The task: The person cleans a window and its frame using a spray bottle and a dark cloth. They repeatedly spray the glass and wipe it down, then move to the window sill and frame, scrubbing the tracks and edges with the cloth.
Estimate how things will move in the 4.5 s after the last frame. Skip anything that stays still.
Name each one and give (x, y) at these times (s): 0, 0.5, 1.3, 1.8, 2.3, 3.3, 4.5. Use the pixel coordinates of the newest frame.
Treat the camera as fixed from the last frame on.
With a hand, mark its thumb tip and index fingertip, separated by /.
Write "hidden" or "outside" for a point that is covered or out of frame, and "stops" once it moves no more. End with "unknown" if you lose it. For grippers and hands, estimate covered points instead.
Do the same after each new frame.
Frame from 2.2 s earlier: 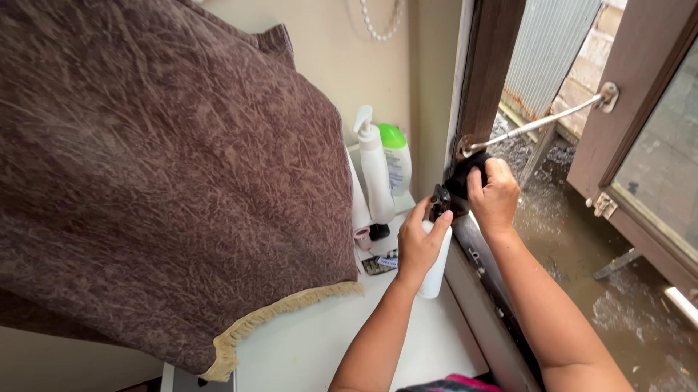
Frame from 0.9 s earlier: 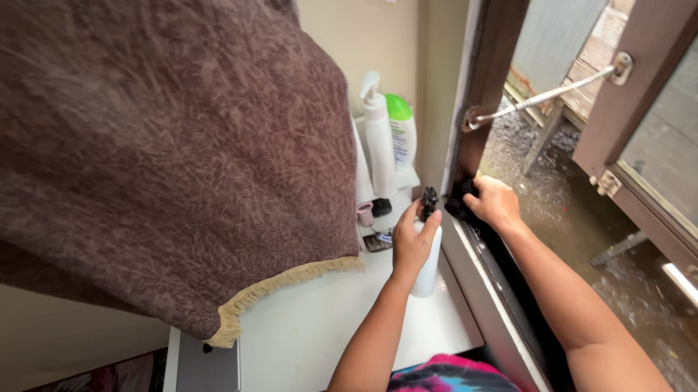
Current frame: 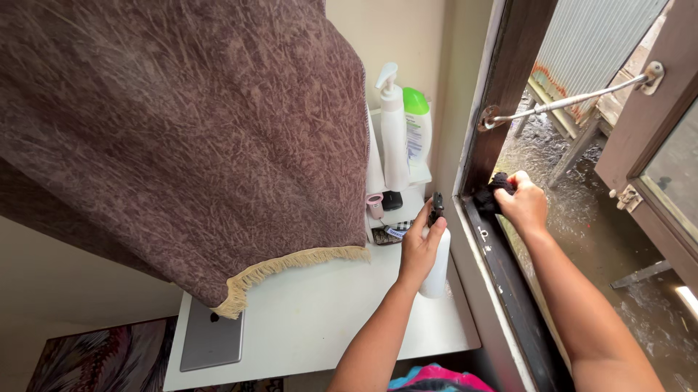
white spray bottle with black nozzle: (436, 253) (444, 249) (451, 258) (444, 263) (447, 252) (445, 229) (460, 213)
dark cloth: (493, 192) (466, 192) (465, 199) (464, 201) (476, 168) (484, 144) (558, 94)
left hand: (443, 220)/(432, 198) (443, 212)/(437, 198) (459, 239)/(410, 216) (454, 253)/(422, 214) (458, 235)/(436, 218) (457, 211)/(441, 195) (476, 194)/(464, 154)
right hand: (497, 191)/(506, 185) (468, 194)/(480, 179) (472, 197)/(483, 191) (470, 202)/(481, 197) (483, 162)/(490, 159) (497, 140)/(503, 143) (568, 97)/(578, 86)

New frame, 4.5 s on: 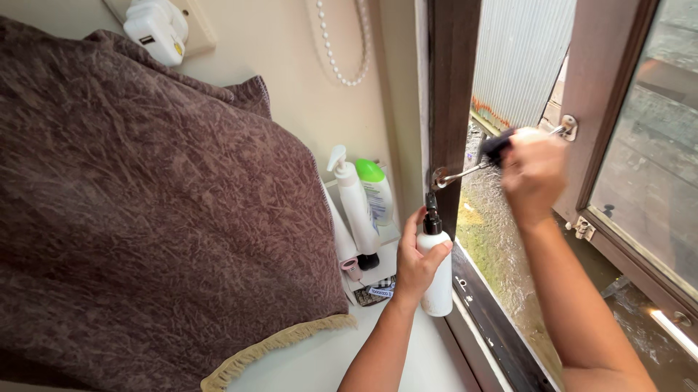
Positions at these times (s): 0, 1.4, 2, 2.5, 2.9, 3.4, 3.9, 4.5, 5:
white spray bottle with black nozzle: (436, 264) (441, 247) (424, 263) (429, 266) (434, 270) (421, 261) (437, 237) (407, 245) (419, 246)
dark cloth: (497, 147) (490, 143) (481, 177) (449, 224) (465, 197) (467, 166) (459, 160) (440, 137) (463, 132)
left hand: (447, 244)/(430, 207) (451, 209)/(439, 188) (431, 228)/(417, 206) (437, 236)/(422, 213) (444, 238)/(428, 216) (428, 230)/(412, 206) (451, 201)/(438, 180) (414, 210)/(402, 186) (430, 209)/(421, 185)
right hand: (507, 148)/(511, 139) (493, 142)/(502, 132) (481, 180)/(485, 172) (450, 226)/(455, 219) (473, 191)/(478, 186) (467, 164)/(474, 153) (460, 167)/(464, 151) (442, 139)/(456, 128) (467, 132)/(475, 124)

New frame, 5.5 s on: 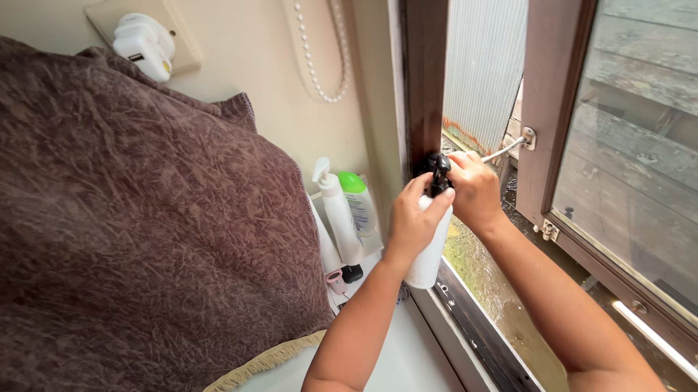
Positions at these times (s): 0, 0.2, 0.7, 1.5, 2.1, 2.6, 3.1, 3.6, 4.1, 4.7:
white spray bottle with black nozzle: (431, 229) (432, 231) (406, 234) (399, 231) (423, 196) (404, 191) (425, 181) (397, 155) (410, 165) (417, 171)
dark cloth: (429, 167) (458, 184) (444, 103) (423, 108) (437, 85) (449, 64) (448, 54) (447, 43) (447, 150) (450, 157)
left hand: (449, 191)/(435, 174) (451, 189)/(441, 178) (417, 193)/(406, 171) (409, 191)/(399, 169) (446, 151)/(432, 140) (425, 143)/(406, 117) (453, 129)/(436, 135) (407, 94)/(391, 76) (420, 118)/(409, 91) (434, 126)/(414, 99)
right hand: (444, 177)/(443, 165) (450, 186)/(452, 166) (452, 111)/(459, 97) (429, 114)/(444, 104) (426, 178)/(436, 165) (462, 60)/(470, 56) (430, 153)/(443, 147) (462, 44)/(462, 28) (443, 155)/(450, 132) (441, 157)/(445, 143)

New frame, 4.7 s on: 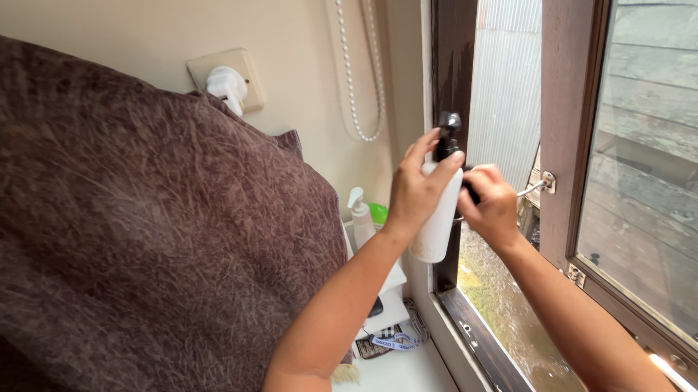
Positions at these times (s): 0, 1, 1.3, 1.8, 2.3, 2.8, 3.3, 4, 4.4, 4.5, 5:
white spray bottle with black nozzle: (440, 196) (408, 148) (413, 159) (436, 136) (430, 117) (409, 129) (411, 112) (412, 100) (396, 110) (396, 116) (369, 154)
dark cloth: (470, 185) (463, 103) (480, 70) (481, 101) (476, 5) (475, 97) outside (500, 28) (481, 49) (473, 81) (461, 32)
left hand: (456, 156)/(439, 132) (417, 89)/(411, 70) (428, 101)/(419, 88) (464, 77)/(452, 65) (445, 48)/(438, 35) (431, 95)/(396, 43) (430, 86)/(381, 42) (436, 72)/(389, 15) (418, 83)/(402, 35) (416, 86)/(406, 44) (385, 108)/(381, 85)
right hand: (462, 185)/(466, 172) (463, 107)/(473, 102) (488, 68)/(496, 63) (474, 102)/(478, 94) (484, 2)/outside (472, 97)/(484, 83) outside (493, 40)/(499, 34) (490, 54)/(488, 49) (482, 86)/(480, 76) (454, 67)/(468, 27)

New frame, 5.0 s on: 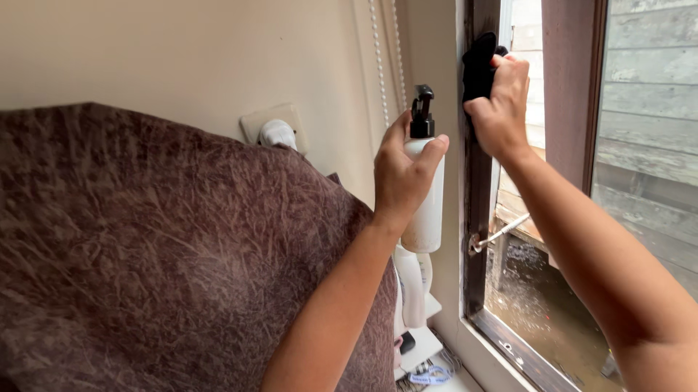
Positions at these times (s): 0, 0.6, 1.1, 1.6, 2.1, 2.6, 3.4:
white spray bottle with black nozzle: (423, 180) (473, 139) (464, 100) (464, 64) (459, 60) (436, 60) (427, 58)
dark cloth: (480, 68) (504, 87) (485, 78) (501, 23) (489, 46) outside outside
left hand: (441, 137)/(427, 117) (494, 86)/(470, 76) (498, 36)/(470, 37) outside outside outside outside
right hand: (476, 97)/(486, 63) (499, 114)/(511, 80) (473, 85)/(489, 61) (500, 23)/(514, 9) (480, 43)/(500, 27) outside outside

